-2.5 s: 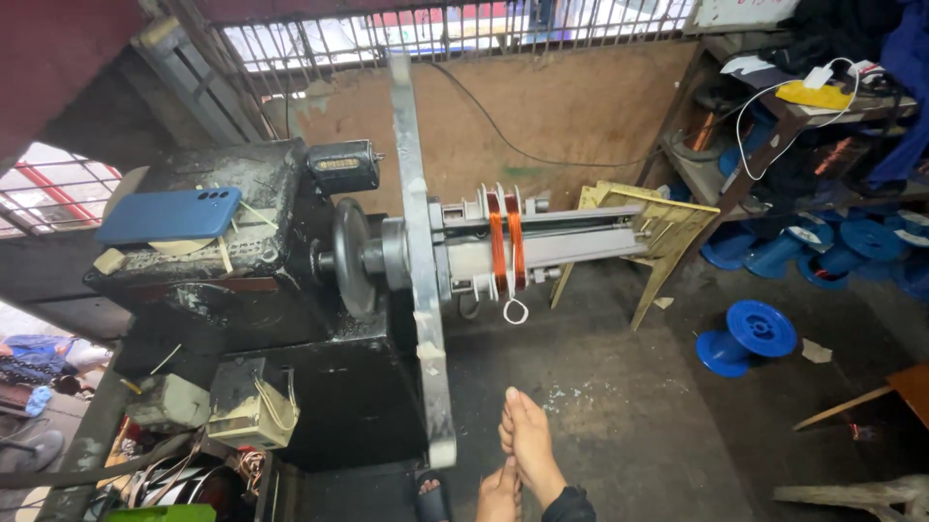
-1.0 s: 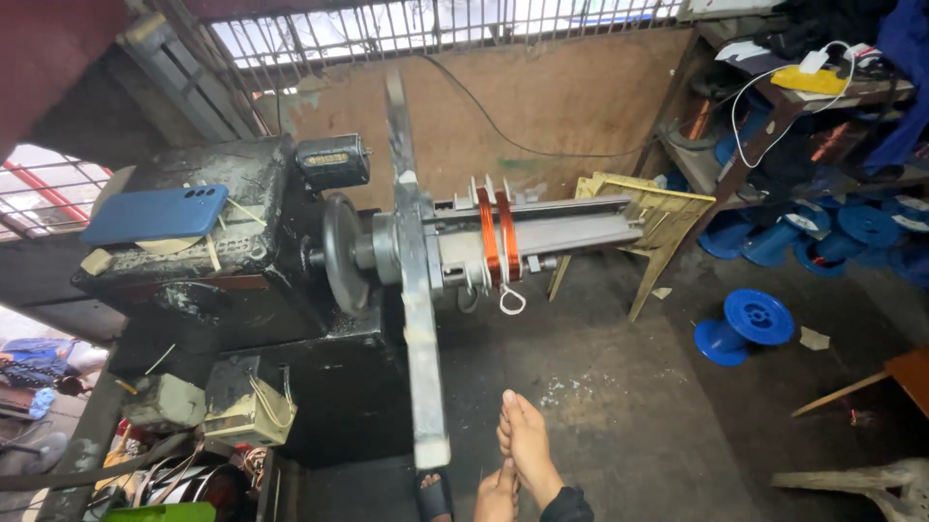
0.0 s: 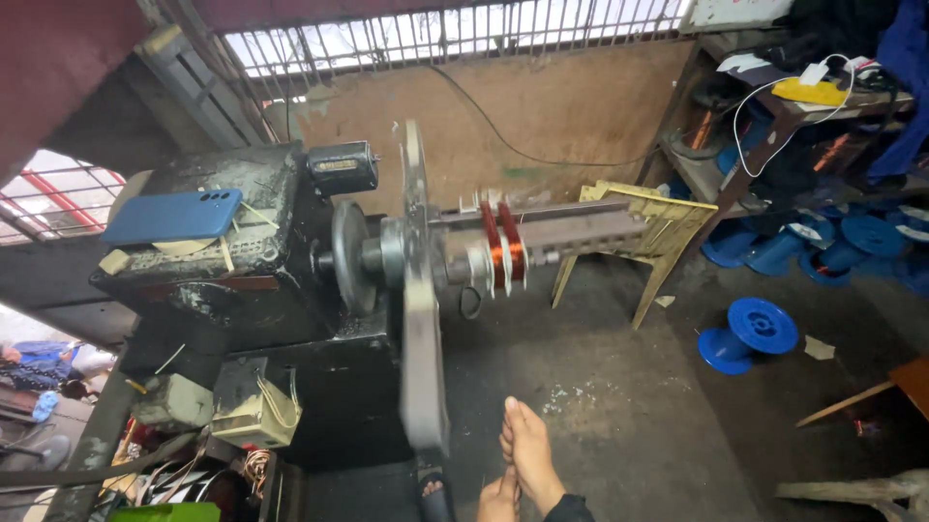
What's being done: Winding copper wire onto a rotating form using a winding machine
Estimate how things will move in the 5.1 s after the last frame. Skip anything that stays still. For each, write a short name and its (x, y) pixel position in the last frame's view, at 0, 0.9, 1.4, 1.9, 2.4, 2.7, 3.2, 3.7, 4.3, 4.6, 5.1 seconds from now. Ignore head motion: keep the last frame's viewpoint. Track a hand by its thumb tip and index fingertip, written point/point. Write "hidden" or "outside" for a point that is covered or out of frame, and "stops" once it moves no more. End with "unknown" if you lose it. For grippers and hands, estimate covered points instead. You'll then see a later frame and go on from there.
copper wire strand: (509, 393) (512, 373) (509, 381) (512, 387) (515, 390) (512, 386) (511, 378) (512, 363) (512, 372) (513, 357) (514, 368)
left hand: (514, 462)/(514, 498) (512, 445)/(519, 481) (512, 459)/(511, 491) (515, 458)/(515, 493) (521, 458)/(519, 489) (516, 454)/(517, 489) (514, 447)/(521, 479) (513, 434)/(516, 468) (512, 443)/(516, 478) (514, 429)/(517, 463) (514, 437)/(515, 470)
right hand: (509, 398)/(515, 425) (510, 378)/(515, 407) (508, 386)/(512, 415) (510, 392)/(516, 420) (514, 395)/(520, 423) (511, 390)/(517, 418) (511, 381)/(515, 409) (510, 368)/(514, 396) (511, 376)/(515, 405) (512, 363)/(517, 392) (510, 372)/(514, 399)

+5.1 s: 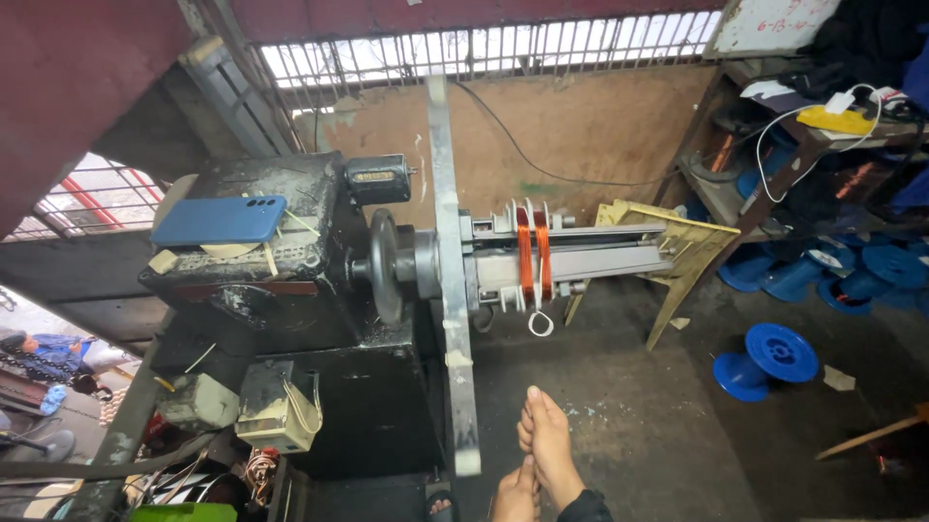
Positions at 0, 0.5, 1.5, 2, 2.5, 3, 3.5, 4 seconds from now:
left hand: (530, 454)/(530, 487) (532, 453)/(534, 487) (532, 446)/(533, 478) (532, 437)/(534, 469) (533, 444)/(535, 476) (535, 449)/(544, 469) (452, 384)/(429, 363) (465, 397)/(466, 393)

